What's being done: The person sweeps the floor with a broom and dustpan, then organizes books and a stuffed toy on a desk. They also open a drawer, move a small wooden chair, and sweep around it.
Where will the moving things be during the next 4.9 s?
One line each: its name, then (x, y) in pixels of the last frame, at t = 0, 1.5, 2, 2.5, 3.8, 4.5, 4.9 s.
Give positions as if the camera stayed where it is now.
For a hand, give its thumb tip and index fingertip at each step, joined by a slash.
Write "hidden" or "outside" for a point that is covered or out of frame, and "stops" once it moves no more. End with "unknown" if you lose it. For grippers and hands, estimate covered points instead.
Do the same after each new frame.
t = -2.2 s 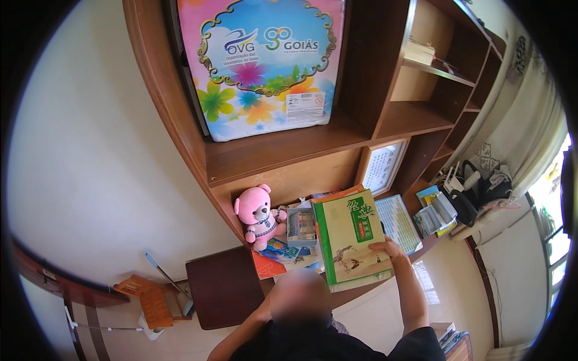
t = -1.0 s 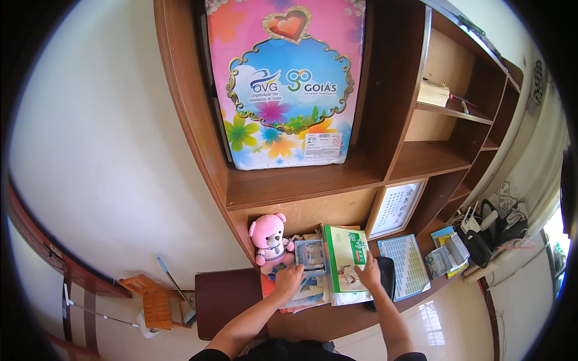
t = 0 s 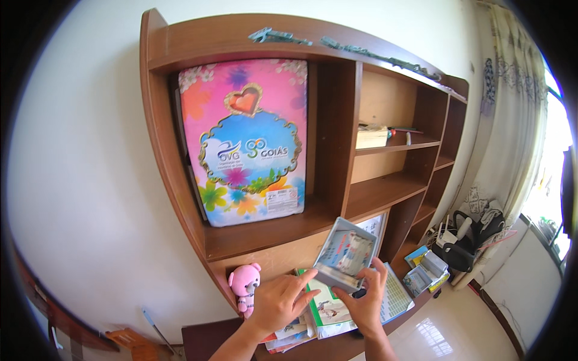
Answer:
stack of green-covered notebooks: (327, 302) (329, 297) (331, 295) (321, 304) (298, 319) (300, 315) (287, 309)
light blue open box: (346, 255) (359, 192) stops
pink teddy bear: (246, 287) (246, 287) (246, 287) (246, 287) (250, 283) (265, 293) (257, 205)
left hand: (315, 294)/(314, 275) (317, 329)/(308, 325) (321, 314)/(316, 326) (308, 330)/(301, 323) (257, 285)/(238, 266) (262, 303)/(251, 283) (251, 202)/(232, 161)
right hand: (337, 289)/(359, 275) (351, 321)/(344, 324) (342, 319)/(346, 313) (328, 336)/(335, 327) (313, 334)/(311, 329) (311, 333)/(310, 327) (289, 328)/(287, 324)

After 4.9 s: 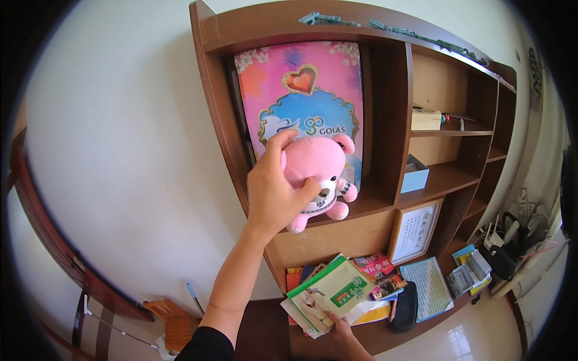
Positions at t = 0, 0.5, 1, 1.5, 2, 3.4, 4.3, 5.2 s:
pink teddy bear: (316, 180) (303, 179) (304, 180) (308, 186) stops
pink encyclopedia book: (379, 273) (379, 273) (379, 273) (379, 273) (379, 273) (379, 273) (345, 286) (298, 288)
left hand: (311, 175)/(293, 133) (287, 175)/(273, 149) (303, 205)/(282, 178) (310, 268)/(301, 253) (302, 305)/(285, 304) (342, 315)/(335, 286) (317, 304)/(315, 301) (342, 310)/(345, 314)
right hand: (329, 313)/(328, 308) (330, 315)/(329, 309) (329, 312)/(328, 308) (332, 305)/(332, 300) (339, 309)/(338, 304) (390, 292)/(388, 295) (380, 286)/(378, 285) (359, 309)/(361, 310)

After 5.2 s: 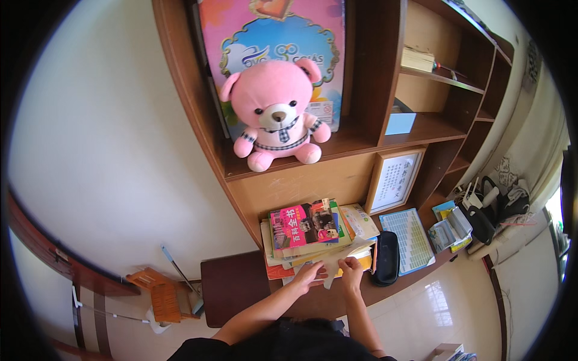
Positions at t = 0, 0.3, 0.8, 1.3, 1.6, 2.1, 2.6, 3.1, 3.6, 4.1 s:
thin illustrated paper booklet: (344, 259) (350, 258) (306, 236) (297, 227) (294, 217) (295, 233) (295, 233) (295, 233) hidden hidden
blue broom with metal handle: (198, 306) (198, 306) (198, 306) (198, 306) (198, 306) (198, 306) (198, 306) (134, 303) (153, 300) (180, 303)
left hand: (322, 263)/(325, 267) (331, 259)/(337, 260) (301, 247)/(314, 243) (297, 238)/(301, 242) (304, 234)/(311, 235) (273, 296)/(279, 300) (195, 316)/(203, 316) (162, 335)/(168, 333) (154, 329)/(160, 327) (147, 319)/(152, 320)
right hand: (340, 261)/(341, 263) (329, 283)/(333, 278) (335, 252)/(332, 248) (317, 242)/(321, 228) (321, 224)/(322, 217) (295, 256)/(300, 245) (197, 287)/(191, 280) (176, 254)/(175, 250) (202, 290)/(204, 290) (203, 354)/(210, 352)

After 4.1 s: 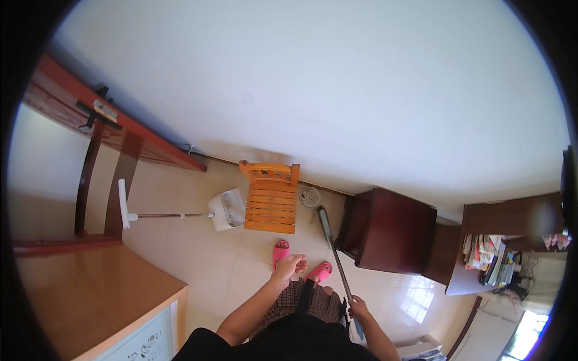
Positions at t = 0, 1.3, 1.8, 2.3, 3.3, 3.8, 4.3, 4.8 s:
round mosquito coil tray: (310, 197) (310, 197) (310, 197) (310, 197) (314, 240) (252, 249) (229, 215) (235, 211)
left hand: (300, 256)/(305, 257) (308, 232)/(309, 235) (307, 211)/(308, 218) (305, 214)/(307, 218) (301, 249)/(297, 248) (250, 260)/(247, 259) (225, 219)/(223, 218) (239, 211)/(236, 207)
right hand: (349, 299)/(350, 295) (314, 308)/(317, 305) (319, 317)/(318, 318) (325, 316)/(322, 318) (326, 310)/(323, 313) (321, 302)/(317, 306) (305, 307)/(300, 311) (302, 309)/(297, 312)

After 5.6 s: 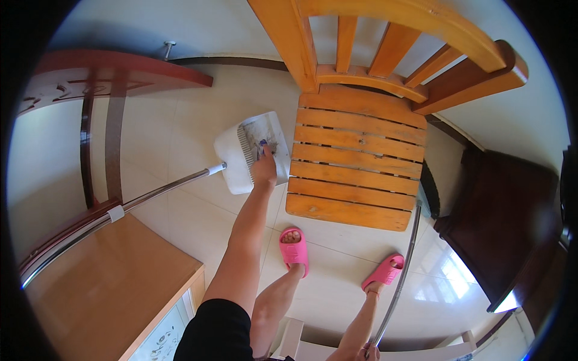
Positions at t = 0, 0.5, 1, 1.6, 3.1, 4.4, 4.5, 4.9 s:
blue broom with metal handle: (425, 196) (454, 167) (445, 193) (425, 215) (434, 213) (397, 243) (387, 239) (365, 226)
round mosquito coil tray: (263, 152) (266, 234) (342, 340) outside outside (418, 244) (423, 220) (437, 193)
left hand: (270, 159)/(265, 146) (257, 241)/(240, 230) (321, 343)/(313, 327) outside/(296, 345) outside/(294, 360) (394, 240)/(389, 227) (400, 221)/(396, 215) (417, 189)/(417, 185)
right hand: (373, 346)/(365, 347) (405, 341)/(400, 347) (432, 346)/(433, 347) (413, 351)/(407, 357) (367, 360)/outside outside outside (305, 358)/(304, 360)

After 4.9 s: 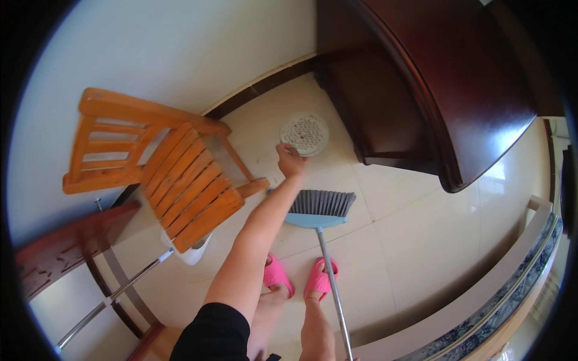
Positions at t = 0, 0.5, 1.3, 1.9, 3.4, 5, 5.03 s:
blue broom with metal handle: (315, 211) (315, 210) (333, 206) (305, 222) (229, 261) (332, 246) (330, 247)
round mosquito coil tray: (304, 134) (305, 111) stops
small wooden chair: (173, 171) (173, 171) (188, 184) (203, 286) (196, 353) (221, 146) (217, 144)
left hand: (294, 148)/(289, 146) (289, 200)/(292, 193) (106, 180)/(97, 166) (154, 358)/(139, 339) outside (132, 113)/(133, 84) (131, 118)/(130, 88)

